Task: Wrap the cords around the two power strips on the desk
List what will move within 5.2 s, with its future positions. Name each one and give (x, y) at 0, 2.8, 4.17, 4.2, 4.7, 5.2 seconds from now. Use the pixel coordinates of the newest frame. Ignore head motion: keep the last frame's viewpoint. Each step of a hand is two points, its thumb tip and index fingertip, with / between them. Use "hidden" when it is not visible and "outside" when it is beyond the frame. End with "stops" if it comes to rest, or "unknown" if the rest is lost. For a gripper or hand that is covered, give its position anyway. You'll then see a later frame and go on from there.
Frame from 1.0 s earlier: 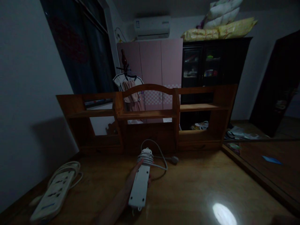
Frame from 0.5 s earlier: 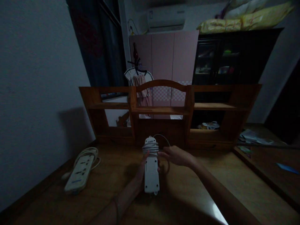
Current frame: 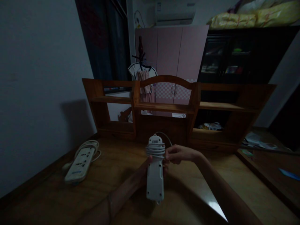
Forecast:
white power strip with grey cord and blue socket face: (155, 169) (169, 199) (158, 158) (158, 158) (159, 159) (157, 157)
right hand: (167, 158)/(170, 161) (168, 170)/(171, 163) (166, 153)/(167, 153) (166, 153)/(167, 153) (169, 148)/(170, 149) (165, 148)/(168, 151)

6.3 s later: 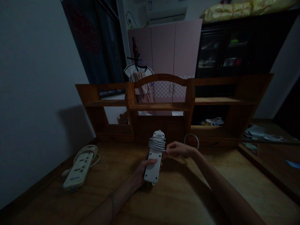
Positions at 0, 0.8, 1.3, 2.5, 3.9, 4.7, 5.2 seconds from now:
white power strip with grey cord and blue socket face: (155, 157) (173, 198) (167, 181) (163, 176) (153, 157) stops
left hand: (157, 160)/(160, 160) (159, 217)/(177, 189) (168, 196)/(169, 157) (166, 180)/(170, 172) (157, 157)/(157, 157) unknown
right hand: (167, 152)/(168, 155) (177, 171)/(175, 167) (171, 155)/(170, 154) (163, 155)/(164, 156) (162, 154)/(165, 158) (164, 153)/(165, 155) (165, 154)/(165, 154)

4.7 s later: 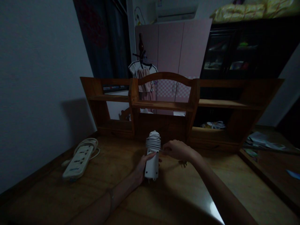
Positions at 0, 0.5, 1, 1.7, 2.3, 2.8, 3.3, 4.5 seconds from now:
white power strip with grey cord and blue socket face: (153, 156) (154, 155) (154, 155) (159, 165) (148, 154) (153, 171) (162, 205) (155, 169)
right hand: (164, 152)/(164, 154) (165, 153)/(165, 153) (165, 153)/(167, 154) (177, 173)/(177, 168) (168, 149)/(164, 154) (174, 163)/(173, 162) (169, 182)/(164, 181) (160, 154)/(159, 156)

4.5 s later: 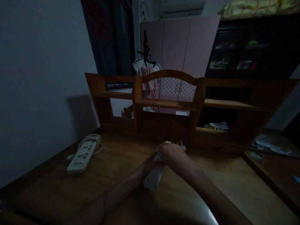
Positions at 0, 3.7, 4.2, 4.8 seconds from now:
white power strip with grey cord and blue socket face: (157, 167) (161, 146) (164, 150) (166, 149)
left hand: (163, 163)/(162, 162) (153, 148)/(149, 135) (155, 148)/(158, 149) (148, 144)/(157, 149)
right hand: (163, 153)/(161, 155) (159, 139)/(157, 139) (162, 140)/(160, 143) (163, 141)/(162, 142)

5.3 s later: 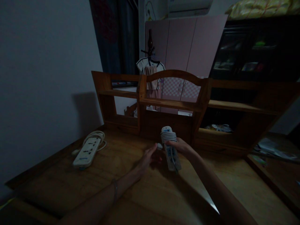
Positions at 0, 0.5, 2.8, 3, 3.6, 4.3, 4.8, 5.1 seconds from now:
white power strip with grey cord and blue socket face: (171, 149) (170, 150) (212, 168) stops
left hand: (156, 145)/(161, 150) (159, 147)/(163, 151) (163, 154)/(176, 163) (164, 154)/(177, 163) (166, 155)/(178, 168) (165, 154)/(177, 167) (165, 154)/(177, 166) (167, 156)/(178, 168)
right hand: (166, 142)/(166, 142) (165, 145)/(166, 139) (207, 154)/(211, 157) (210, 157)/(216, 161) (221, 159)/(213, 149) (215, 161)/(210, 149) (224, 160)/(216, 153) (223, 160)/(214, 153)

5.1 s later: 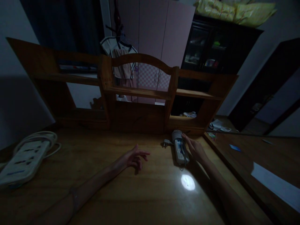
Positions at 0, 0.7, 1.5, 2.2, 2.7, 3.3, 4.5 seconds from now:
right hand: (186, 139)/(181, 135) (180, 142)/(183, 132) (182, 145)/(183, 132) (183, 145)/(183, 133) (186, 137)/(183, 133) (186, 140)/(186, 139) (187, 141)/(184, 140)

